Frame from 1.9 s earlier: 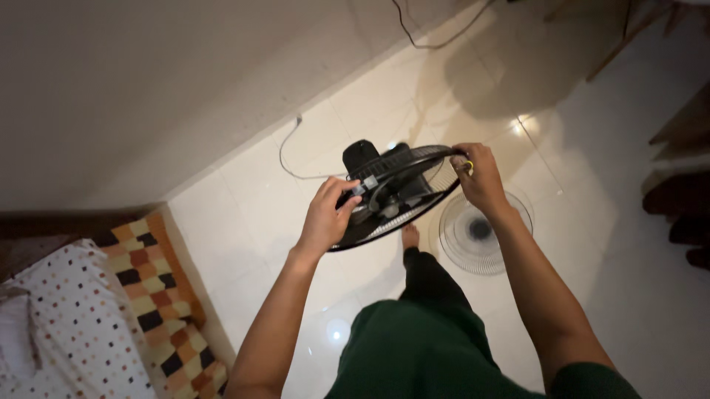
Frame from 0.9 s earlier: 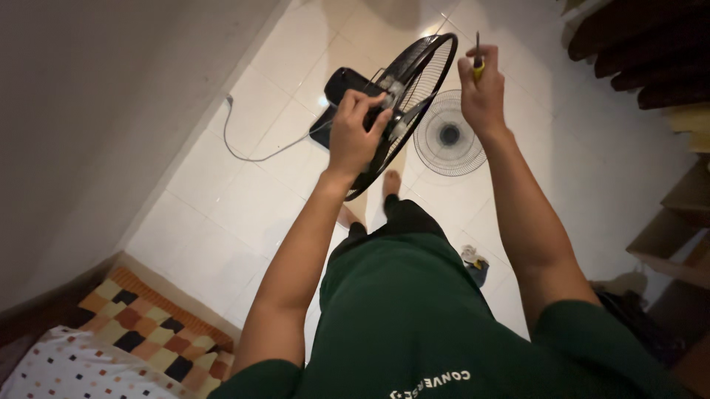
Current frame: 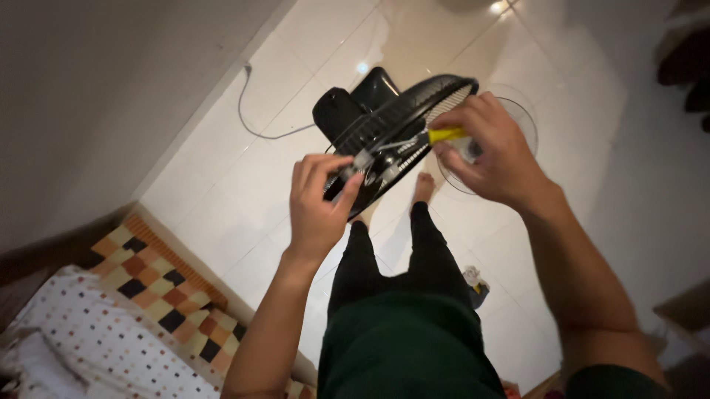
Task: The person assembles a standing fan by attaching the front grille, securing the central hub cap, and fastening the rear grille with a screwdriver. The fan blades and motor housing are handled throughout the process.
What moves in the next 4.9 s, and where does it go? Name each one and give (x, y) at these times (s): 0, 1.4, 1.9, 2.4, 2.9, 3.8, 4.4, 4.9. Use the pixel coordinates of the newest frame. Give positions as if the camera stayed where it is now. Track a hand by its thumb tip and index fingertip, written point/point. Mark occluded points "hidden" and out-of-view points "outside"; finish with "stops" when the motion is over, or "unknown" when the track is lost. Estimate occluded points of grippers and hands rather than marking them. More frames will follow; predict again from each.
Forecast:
yellow-handled screwdriver: (433, 136) (399, 133) (397, 135) (397, 135) (399, 136) (333, 244) (297, 217) (304, 213)
black standing fan: (386, 133) (370, 131) (362, 131) (363, 127) (364, 126) (303, 178) (289, 189) (289, 183)
left hand: (361, 177)/(349, 163) (357, 178)/(342, 159) (357, 180)/(343, 159) (358, 181)/(342, 159) (359, 181)/(342, 160) (328, 249)/(319, 223) (301, 227)/(296, 209) (308, 221)/(301, 208)
right hand: (437, 148)/(437, 129) (415, 139)/(402, 122) (417, 136)/(400, 121) (415, 140)/(400, 125) (416, 138)/(402, 122) (350, 264)/(355, 235) (349, 190)/(347, 168) (346, 188)/(339, 176)

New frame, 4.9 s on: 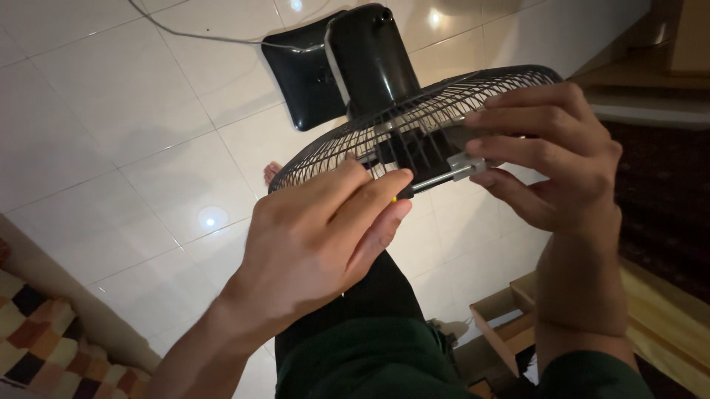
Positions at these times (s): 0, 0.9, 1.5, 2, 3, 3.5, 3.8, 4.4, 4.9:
yellow-handled screwdriver: (404, 192) (404, 190) (404, 192) (435, 186) (440, 189) (439, 193) (425, 180) stops
black standing fan: (399, 124) (393, 121) (411, 124) (515, 163) (524, 204) (514, 209) (511, 207) (508, 204) (504, 201)
left hand: (407, 210)/(401, 180) (404, 206)/(400, 178) (417, 216)/(396, 180) (438, 194)/(420, 181) (447, 198)/(426, 178) (445, 208)/(428, 189) (429, 189)/(417, 178) (436, 196)/(417, 176) (433, 198)/(423, 178)
right hand: (459, 167)/(473, 145) (460, 168)/(476, 147) (467, 167)/(479, 144) (504, 169)/(512, 140) (516, 171)/(523, 131) (512, 174)/(518, 137) (509, 173)/(515, 138) (510, 169)/(529, 125) (523, 148)/(527, 131)

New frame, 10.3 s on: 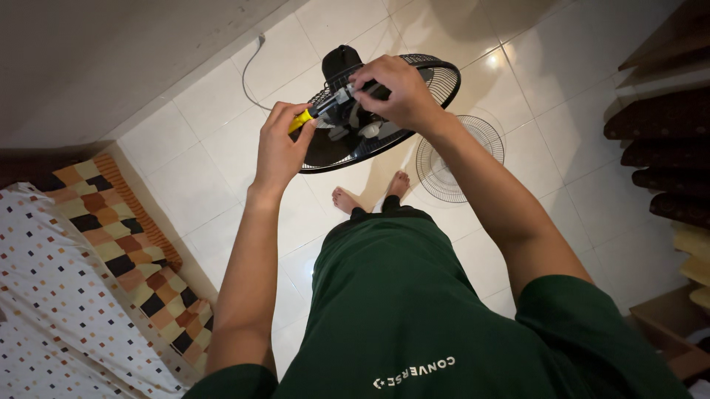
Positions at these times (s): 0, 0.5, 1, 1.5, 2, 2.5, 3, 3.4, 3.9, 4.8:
right hand: (358, 97)/(360, 86) (357, 100)/(355, 81) (356, 99)/(359, 84) (349, 97)/(359, 84) (351, 97)/(358, 84) (344, 100)/(358, 85) (344, 100)/(359, 87) (345, 101)/(359, 87) (345, 100)/(358, 86) (349, 99)/(350, 73)

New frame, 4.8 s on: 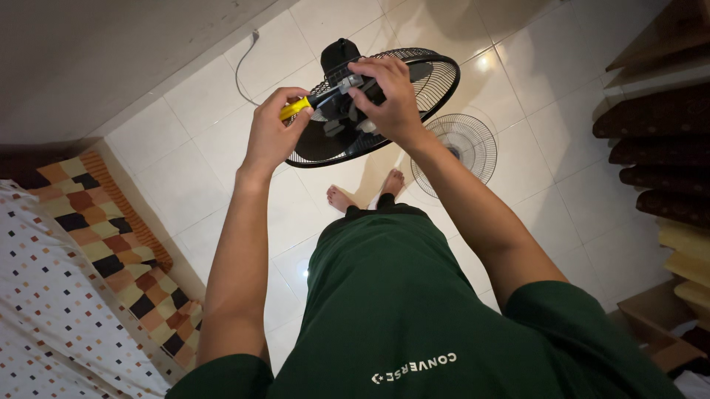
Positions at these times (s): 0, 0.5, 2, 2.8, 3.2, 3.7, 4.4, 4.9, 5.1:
right hand: (353, 94)/(355, 67) (355, 93)/(356, 71) (357, 88)/(362, 80) (356, 88)/(355, 74) (354, 90)/(353, 78) (352, 91)/(352, 78) (353, 92)/(349, 81) stops

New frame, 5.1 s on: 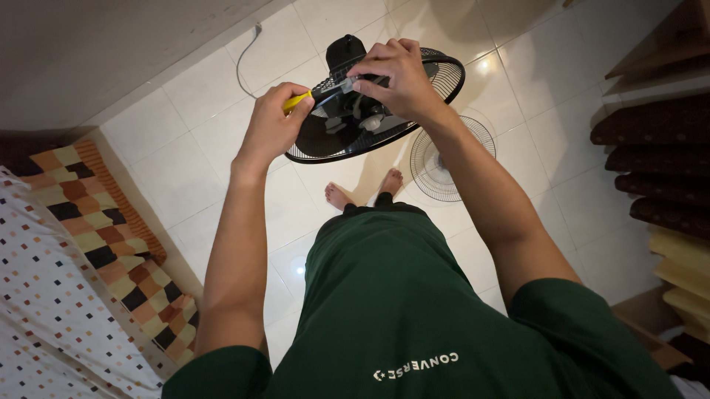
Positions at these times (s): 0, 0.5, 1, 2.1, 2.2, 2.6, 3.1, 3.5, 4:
yellow-handled screwdriver: (306, 98) (307, 99) (307, 97) (307, 97) (307, 97) (302, 99) (299, 89) (331, 84) (328, 88)
left hand: (312, 100)/(309, 95) (315, 102)/(309, 91) (313, 96)/(311, 93) (313, 98)/(308, 98) (314, 99)/(308, 98) (309, 98)/(308, 98) (324, 99)/(313, 92) (348, 88)/(340, 79) (346, 89)/(339, 84)
right hand: (356, 90)/(353, 78) (356, 85)/(362, 71) (357, 82)/(364, 73) (358, 81)/(364, 81) (358, 80)/(366, 81) (364, 85)/(363, 67) (360, 85)/(359, 68) (360, 89)/(359, 72) (356, 88)/(359, 77)

